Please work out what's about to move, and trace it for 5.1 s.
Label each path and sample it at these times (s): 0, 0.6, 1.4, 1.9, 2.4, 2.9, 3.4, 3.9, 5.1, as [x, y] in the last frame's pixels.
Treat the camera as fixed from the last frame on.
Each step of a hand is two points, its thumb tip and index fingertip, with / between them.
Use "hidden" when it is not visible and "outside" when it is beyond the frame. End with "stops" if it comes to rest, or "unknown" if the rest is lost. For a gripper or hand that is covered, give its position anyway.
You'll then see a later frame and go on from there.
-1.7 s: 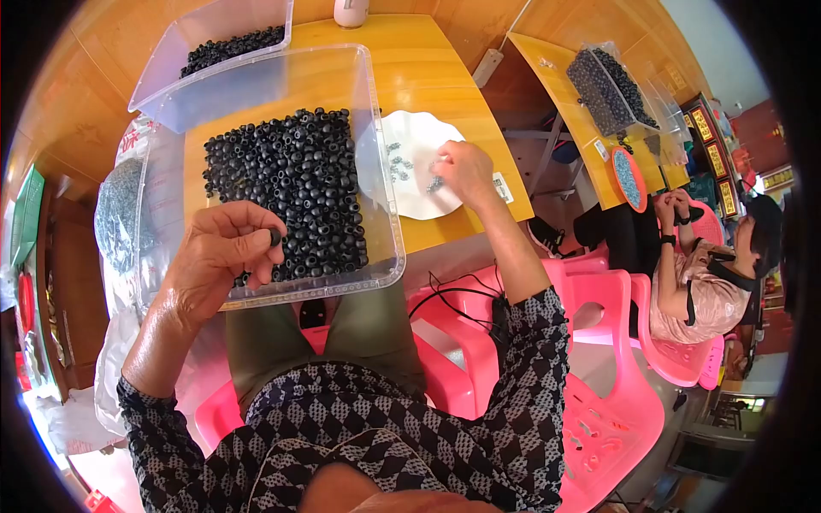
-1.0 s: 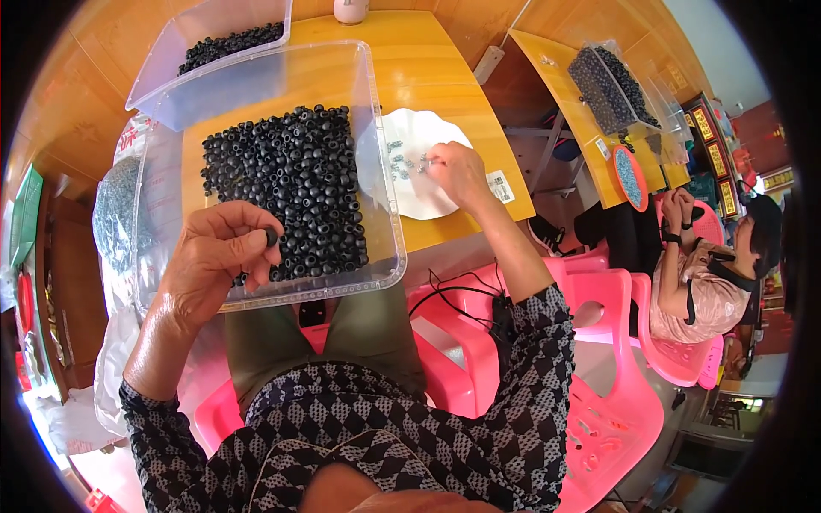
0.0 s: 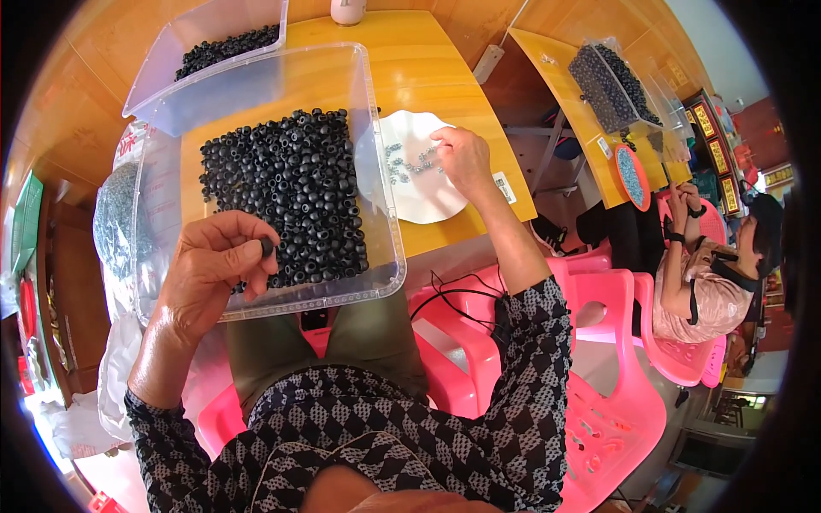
black plastic bead: [266, 248] hidden hidden [262, 247] [260, 245] [260, 243] [260, 242] [259, 244] [253, 227]
right hand: [439, 149]/[432, 142] [393, 156]/[389, 149] [409, 176]/[404, 148] [417, 164]/[416, 160] [404, 165]/[405, 166] [399, 156]/[404, 158] [406, 165]/[401, 167] [398, 169]/[400, 169] [345, 207]/[349, 189]

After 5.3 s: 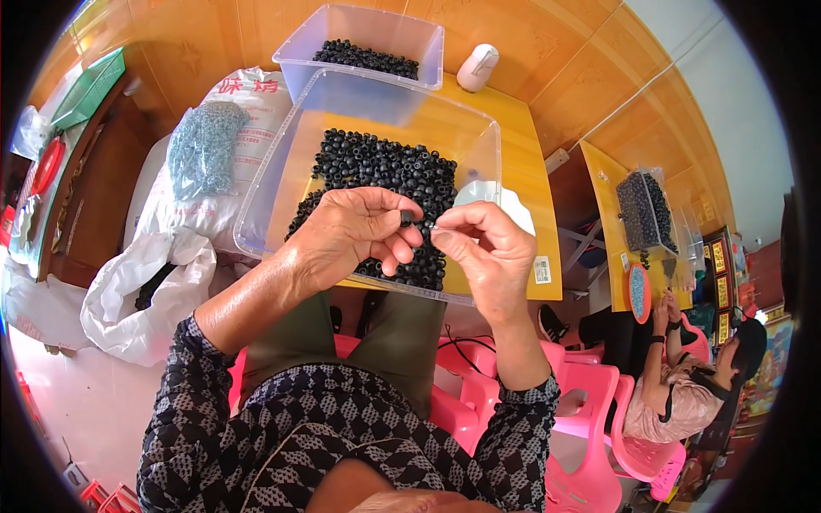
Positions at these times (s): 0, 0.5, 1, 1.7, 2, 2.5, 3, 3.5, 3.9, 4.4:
black plastic bead: [407, 218] [406, 220] [386, 198] [334, 161] [336, 163] [338, 163] [342, 175] [373, 198] [383, 204] [382, 207]
small metal insert: [432, 227] [406, 230] hidden hidden hidden hidden hidden [392, 208] [390, 207] hidden
left hand: [401, 210]/[414, 214] [401, 215]/[408, 217] [382, 195]/[387, 198] [325, 155]/[341, 165] [325, 155]/[341, 166] [328, 158]/[342, 168] [335, 167]/[346, 177] [366, 191]/[374, 202] [376, 197]/[386, 206] [377, 200]/[384, 208]
right hand: [439, 234]/[448, 224] [410, 237]/[417, 225] [385, 208]/[403, 195] [368, 213]/[363, 210] [361, 211]/[361, 216] [342, 220]/[341, 220] [381, 208]/[376, 206] [399, 222]/[402, 206] [396, 221]/[404, 202] [390, 222]/[396, 204]

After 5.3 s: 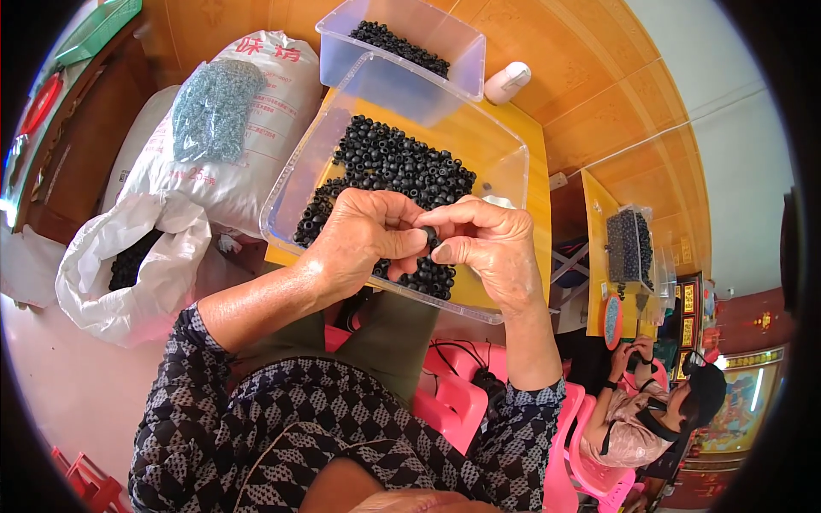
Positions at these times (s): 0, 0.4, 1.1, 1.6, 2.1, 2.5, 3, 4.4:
black plastic bead: [430, 237] [430, 239] [412, 99] hidden hidden hidden hidden hidden
left hand: [424, 233]/[426, 232] [424, 239]/[425, 236] [413, 95]/[404, 104] [415, 34]/[417, 14] [339, 213]/[352, 205] [348, 223]/[350, 217] [343, 203]/[340, 202] [331, 209]/[330, 206]
right hand: [432, 255]/[432, 217] [426, 250]/[426, 226] [545, 227]/[544, 216] [505, 231]/[503, 222] [505, 232]/[501, 226] [493, 218]/[492, 218] [481, 237]/[482, 235] [476, 239]/[475, 237]

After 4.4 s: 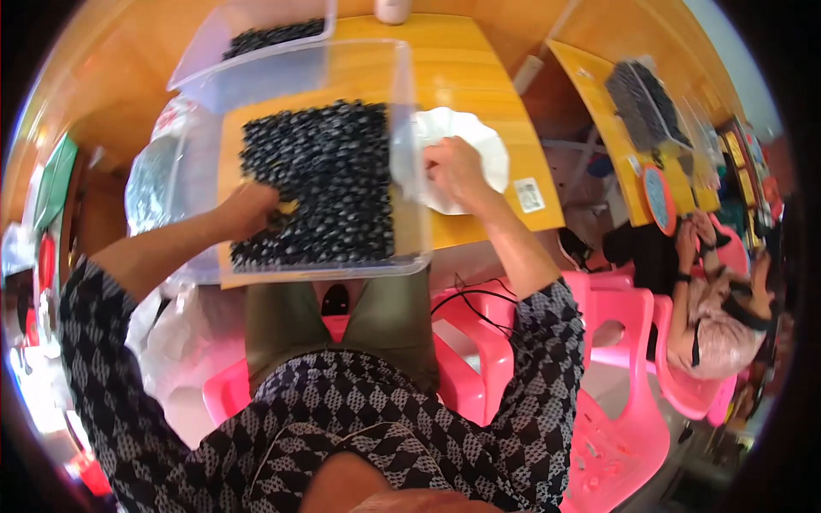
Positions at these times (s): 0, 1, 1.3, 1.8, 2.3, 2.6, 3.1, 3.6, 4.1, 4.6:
black plastic bead: hidden [279, 193] [273, 198] [266, 206] [275, 209] [264, 202] [262, 195] [267, 202] [262, 213] [273, 215]
small metal insert: hidden [451, 157] [353, 187] [277, 208] [272, 202] [273, 198] [265, 202] [268, 201] hidden hidden
left hand: [271, 214]/[270, 212] [270, 189]/[289, 188] [263, 193]/[281, 183] [256, 203]/[271, 192] [266, 208]/[279, 192] [260, 204]/[272, 191] [255, 200]/[266, 193] [261, 206]/[269, 197] [251, 212]/[266, 210] [260, 212]/[279, 213]
right hand: [435, 170]/[433, 169] [456, 165]/[461, 149] [364, 192]/[363, 177] [287, 219]/[284, 202] [277, 211]/[275, 196] [280, 207]/[279, 191] [273, 207]/[266, 193] [279, 208]/[270, 198] [262, 222]/[268, 200] [280, 227]/[295, 213]

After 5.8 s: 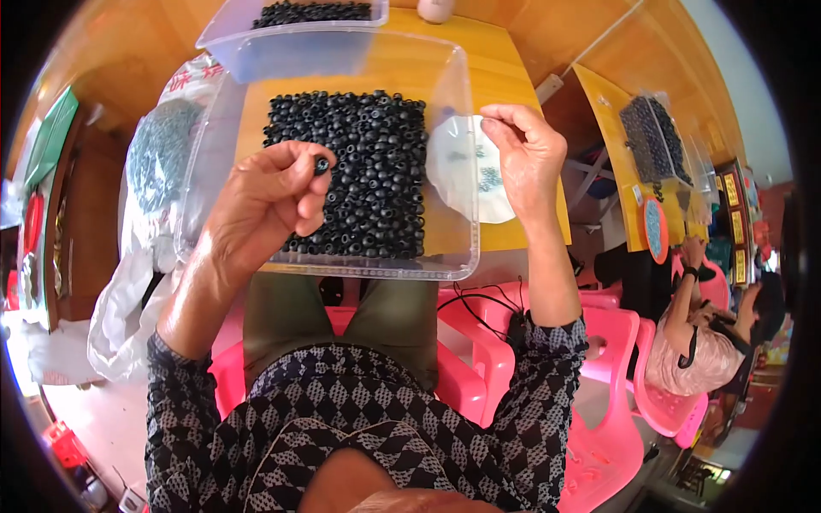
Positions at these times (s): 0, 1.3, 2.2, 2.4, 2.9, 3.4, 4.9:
black plastic bead: [321, 165] [273, 152] [262, 151] [271, 154] [281, 158] [280, 160] [292, 173]
small metal insert: hidden hidden hidden hidden [324, 175] [323, 163] [295, 166]
left hand: [307, 151]/[326, 158] [255, 146]/[281, 148] [244, 144]/[266, 147] [253, 148]/[273, 150] [262, 148]/[282, 151] [262, 152]/[281, 156] [283, 170]/[301, 166]
right hand: [486, 126]/[485, 118] [323, 173]/[325, 177] [324, 175]/[318, 169] [336, 168]/[330, 159] [325, 175]/[323, 165] [322, 172]/[319, 159] [306, 180]/[302, 162]

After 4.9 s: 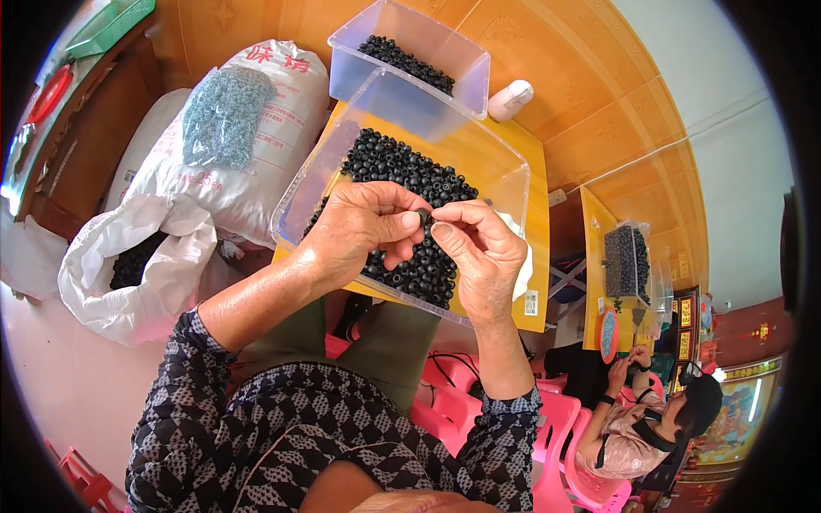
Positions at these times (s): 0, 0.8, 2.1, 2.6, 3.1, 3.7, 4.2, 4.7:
black plastic bead: [423, 218] [424, 226] [420, 242] [421, 234] hidden hidden hidden hidden
left hand: [419, 213]/[424, 214] [418, 226]/[424, 223] [415, 239]/[421, 241] [418, 228]/[421, 234] [389, 43]/[388, 39] [345, 186]/[347, 187] [366, 192]/[363, 190] [424, 223]/[416, 219]
right hand: [436, 229]/[441, 215] [434, 234]/[441, 224] [424, 252]/[424, 224] [420, 241]/[423, 219] [513, 247]/[509, 240] [530, 261]/[526, 256] [534, 279]/[529, 275] [522, 274]/[518, 270]

